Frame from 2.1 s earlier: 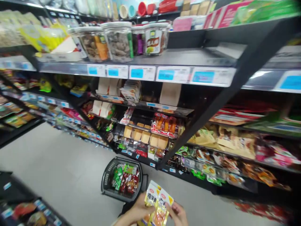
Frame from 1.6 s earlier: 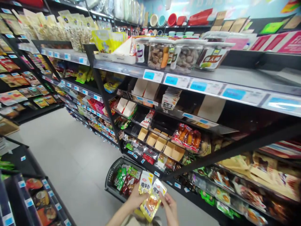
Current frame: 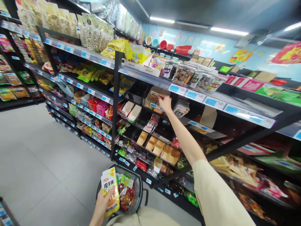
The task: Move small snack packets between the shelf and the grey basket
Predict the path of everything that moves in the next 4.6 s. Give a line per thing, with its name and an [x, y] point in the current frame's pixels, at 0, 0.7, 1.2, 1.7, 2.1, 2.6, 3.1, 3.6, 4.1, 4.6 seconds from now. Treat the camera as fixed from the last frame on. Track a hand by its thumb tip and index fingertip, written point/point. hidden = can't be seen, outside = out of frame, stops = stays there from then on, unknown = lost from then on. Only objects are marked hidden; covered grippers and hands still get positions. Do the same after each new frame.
yellow and white konjac snack packet: [110, 192] [116, 191] [135, 180] [135, 181] [159, 111] [160, 96] hidden hidden hidden hidden
yellow and white konjac snack packet: hidden hidden [124, 175] [123, 178] [122, 186] [119, 186] [115, 186] [120, 184] [107, 185] [132, 180]
left hand: [116, 186]/[112, 185] [117, 186]/[116, 181] [135, 182]/[128, 174] [132, 180]/[126, 175] [128, 185]/[124, 181] unknown
right hand: [157, 95]/[156, 97] [145, 124]/[144, 124] [144, 168]/[140, 160] [136, 176]/[137, 174] [161, 115]/[155, 111] [163, 95]/[160, 92] [158, 97]/[156, 95] [141, 124]/[138, 123] [135, 165]/[130, 163] [128, 166]/[126, 166]

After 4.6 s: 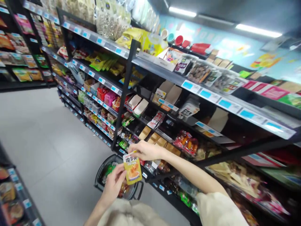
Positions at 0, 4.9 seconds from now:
left hand: [125, 171]/[126, 165] [94, 208]/[89, 204]

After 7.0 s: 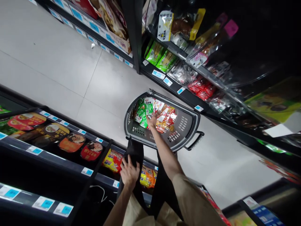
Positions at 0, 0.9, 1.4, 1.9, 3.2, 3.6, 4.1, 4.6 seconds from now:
green and white konjac snack packet: [150, 109] [143, 128] [181, 179] hidden hidden hidden hidden hidden
right hand: [148, 114]/[151, 112] [141, 136]/[142, 139] unknown

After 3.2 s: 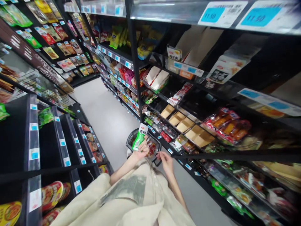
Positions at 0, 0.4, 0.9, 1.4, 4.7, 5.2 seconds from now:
green and white konjac snack packet: [140, 137] [152, 149] [144, 119] [152, 83] hidden hidden
left hand: [144, 140]/[143, 139] [154, 146]/[154, 147] [134, 136]/[135, 138] [114, 132]/[117, 135] unknown
right hand: [160, 152]/[157, 154] [158, 143]/[155, 149] [147, 119]/[147, 123] [155, 82]/[154, 83] [140, 163]/[145, 166] unknown

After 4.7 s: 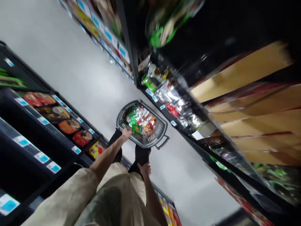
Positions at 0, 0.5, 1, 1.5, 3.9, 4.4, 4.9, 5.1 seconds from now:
green and white konjac snack packet: hidden hidden [112, 203] outside outside hidden hidden hidden
green and white konjac snack packet: hidden hidden [127, 213] outside outside outside outside outside

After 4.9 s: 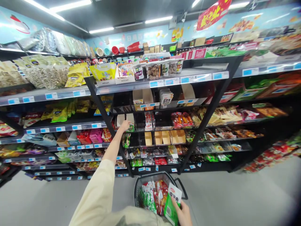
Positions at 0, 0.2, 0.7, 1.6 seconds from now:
green and white konjac snack packet: [173, 204] [172, 204] [165, 193] [159, 189]
left hand: [129, 124]/[132, 124] [128, 127]/[131, 127] [158, 168]/[160, 164] [160, 169]/[164, 175]
right hand: [171, 198]/[171, 200] [170, 197]/[170, 200] [164, 188]/[163, 188] [160, 198]/[161, 195]

